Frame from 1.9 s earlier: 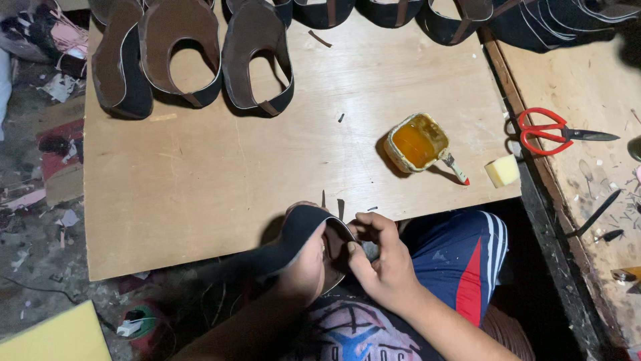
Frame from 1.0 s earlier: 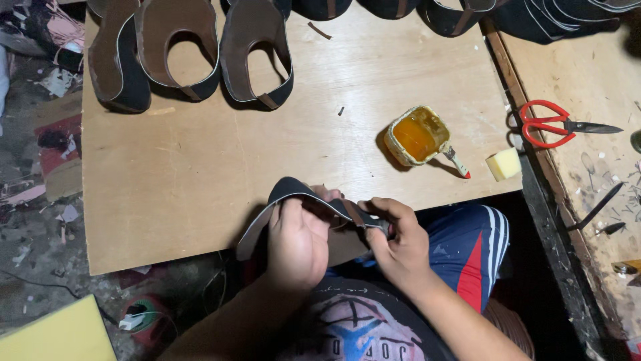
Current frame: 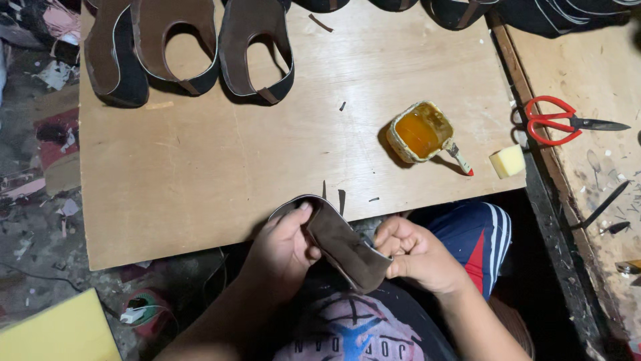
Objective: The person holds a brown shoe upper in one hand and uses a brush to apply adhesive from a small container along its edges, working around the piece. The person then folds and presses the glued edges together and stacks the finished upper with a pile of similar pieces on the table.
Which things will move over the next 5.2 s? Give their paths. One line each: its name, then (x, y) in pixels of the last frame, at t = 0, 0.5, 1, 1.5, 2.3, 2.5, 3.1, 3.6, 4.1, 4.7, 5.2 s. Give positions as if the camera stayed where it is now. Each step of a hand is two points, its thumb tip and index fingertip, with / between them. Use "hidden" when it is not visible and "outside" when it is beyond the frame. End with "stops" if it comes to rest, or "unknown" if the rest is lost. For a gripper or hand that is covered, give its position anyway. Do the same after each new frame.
brown and black shoe upper: (339, 244) (325, 218) (373, 222) (327, 231) (341, 223) (336, 219) (358, 216) (355, 215) (352, 208) (353, 209) (396, 215)
cream glue brush with red tip: (457, 155) (457, 155) (457, 155) (459, 157) (451, 130) (467, 123) (473, 208) (462, 215) (442, 230) (440, 229) (520, 240)
left hand: (307, 199)/(321, 202) (353, 250)/(354, 242) (360, 303)/(360, 270) (331, 242)/(343, 228) (342, 237)/(353, 215) (339, 232)/(346, 200) (360, 233)/(374, 206) (359, 229)/(371, 205) (357, 226)/(365, 208) (361, 214)/(366, 185) (409, 232)/(389, 174)
right hand: (383, 268)/(375, 241) (356, 252)/(378, 201) (392, 211)/(374, 189) (482, 142)/(456, 157) (439, 134)/(450, 129) (451, 128)/(460, 124) (438, 209)/(451, 193) (419, 217)/(433, 203) (401, 232)/(412, 218) (399, 234)/(408, 219) (478, 238)/(488, 222)

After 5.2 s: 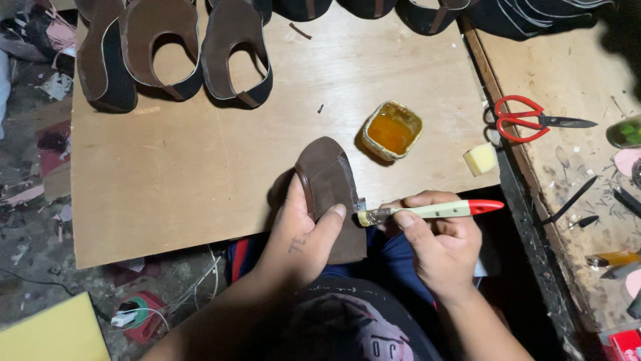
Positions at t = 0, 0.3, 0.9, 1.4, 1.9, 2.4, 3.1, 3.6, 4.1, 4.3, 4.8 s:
brown and black shoe upper: (330, 196) (395, 185) (412, 177) (389, 167) (345, 172) (321, 183) (309, 187) (294, 186) (299, 192) (303, 194) (301, 223)
cream glue brush with red tip: (431, 212) (489, 209) (513, 186) (509, 185) (426, 129) (445, 165) (420, 215) (388, 213) (397, 221) (405, 210) (396, 213)
left hand: (339, 210)/(324, 158) (404, 203)/(395, 150) (423, 195)/(408, 147) (409, 205)/(382, 144) (381, 216)/(378, 183) (345, 226)/(347, 204) (328, 238)/(337, 226) (310, 228)/(323, 217) (310, 223)/(324, 207) (315, 227)/(328, 212) (310, 232)/(322, 210)
right hand: (407, 216)/(416, 201) (461, 210)/(477, 198) (474, 198)/(486, 183) (472, 193)/(481, 179) (416, 135)/(420, 128) (432, 165)/(427, 163) (385, 214)/(390, 204) (359, 218)/(362, 207) (362, 223)/(367, 212) (370, 212)/(376, 202) (368, 214)/(370, 201)

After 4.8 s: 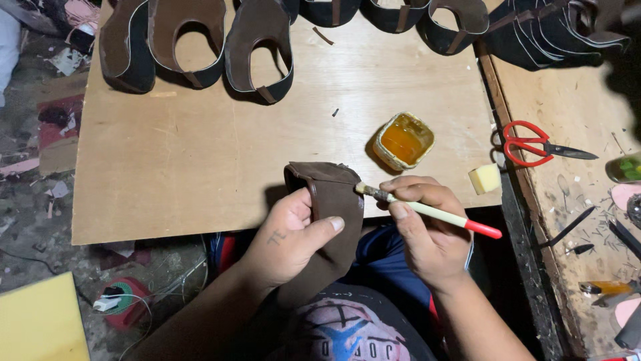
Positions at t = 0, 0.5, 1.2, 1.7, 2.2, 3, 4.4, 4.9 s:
brown and black shoe upper: (330, 213) (329, 211) (322, 210) (343, 203) (345, 203) (324, 203) (335, 211) (334, 212)
cream glue brush with red tip: (428, 211) (421, 228) (426, 135) (445, 184) (448, 194) (420, 228) (422, 211) (422, 217)
left hand: (340, 222)/(352, 202) (330, 202)/(341, 182) (321, 201)/(324, 179) (345, 203)/(357, 177) (346, 214)/(364, 195) (326, 187)/(336, 161) (335, 204)/(344, 191) (333, 200)/(345, 207)
right hand: (398, 209)/(404, 197) (389, 225)/(395, 216) (416, 137)/(438, 116) (431, 184)/(422, 172) (421, 189)/(417, 184) (389, 230)/(388, 221) (412, 211)/(406, 184) (406, 213)/(393, 199)

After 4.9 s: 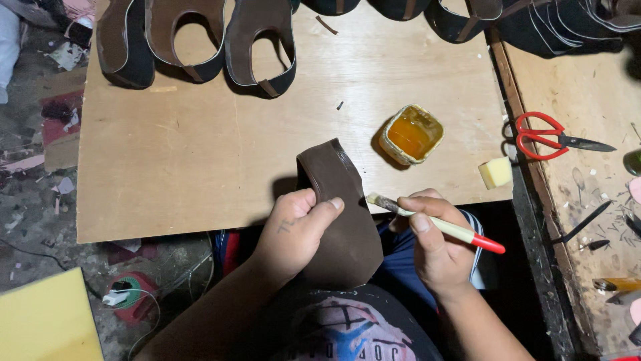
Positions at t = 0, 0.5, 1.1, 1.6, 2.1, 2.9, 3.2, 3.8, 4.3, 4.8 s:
brown and black shoe upper: (340, 216) (342, 211) (324, 205) (335, 207) (339, 212) (325, 203) (328, 203) (321, 199) (332, 212) (321, 204)
cream glue brush with red tip: (435, 223) (433, 230) (430, 132) (446, 194) (441, 211) (437, 231) (434, 216) (445, 213) (438, 211) (432, 213)
left hand: (339, 203)/(352, 210) (335, 200)/(349, 201) (339, 210)/(347, 193) (343, 207)/(354, 204) (350, 216)/(358, 216) (330, 199)/(341, 188) (333, 204)/(343, 196) (338, 216)/(352, 200) (339, 234)/(354, 223) (328, 218)/(335, 185)
right hand: (417, 218)/(404, 203) (406, 223)/(397, 212) (418, 134)/(435, 121) (413, 201)/(410, 188) (400, 213)/(400, 204) (396, 230)/(397, 222) (397, 217)/(397, 208) (416, 211)/(418, 192) (401, 206)/(402, 193) (393, 211)/(394, 198)

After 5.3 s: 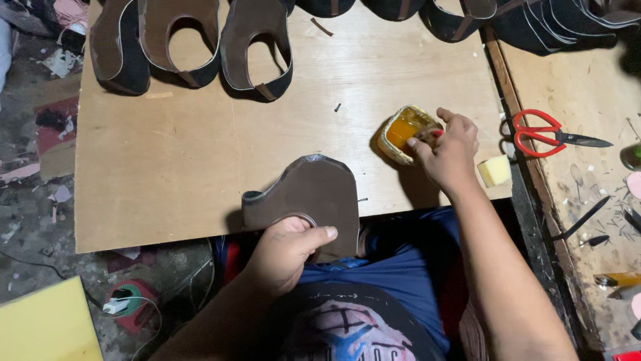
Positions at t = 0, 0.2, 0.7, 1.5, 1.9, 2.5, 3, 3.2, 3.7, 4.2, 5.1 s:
brown and black shoe upper: (312, 201) (302, 198) (316, 199) (309, 193) (301, 195) (314, 189) (317, 191) (313, 188) (318, 189) (293, 179) (321, 191)
cream glue brush with red tip: (427, 135) (447, 137) (423, 203) (440, 176) (438, 128) (420, 198) (418, 194) (409, 212) (417, 213) (395, 215) (415, 226)
left hand: (327, 233)/(335, 236) (319, 223)/(318, 232) (326, 229)/(340, 223) (309, 207)/(324, 191) (326, 225)/(334, 223) (336, 230)/(349, 210) (337, 232)/(353, 218) (333, 224)/(349, 207) (341, 224)/(354, 211) (316, 196)/(327, 188) (328, 201)/(340, 206)
right hand: (412, 142)/(438, 117) (433, 135)/(441, 124) (396, 202)/(395, 194) (417, 177)/(417, 167) (423, 132)/(436, 120) (397, 198)/(393, 189) (392, 196)/(390, 188) (382, 217)/(382, 214) (387, 214)/(386, 207) (373, 224)/(386, 186) (400, 220)/(383, 205)

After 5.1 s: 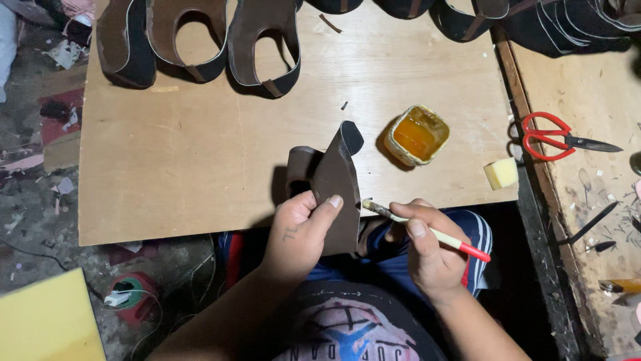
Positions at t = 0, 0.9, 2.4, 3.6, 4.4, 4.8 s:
brown and black shoe upper: (330, 191) (322, 181) (356, 209) (347, 192) (330, 181) (329, 182)
cream glue brush with red tip: (427, 230) (452, 136) (463, 206) (426, 252) (415, 259) (467, 157)
left hand: (338, 202)/(349, 207) (339, 236)/(343, 192) (350, 233)/(368, 204) (338, 208)/(351, 182) (319, 193)/(331, 162) (325, 223)/(337, 209)
right hand: (412, 223)/(394, 207) (436, 139)/(439, 127) (419, 198)/(419, 183) (387, 253)/(383, 241) (384, 259)/(376, 249) (472, 146)/(463, 148)

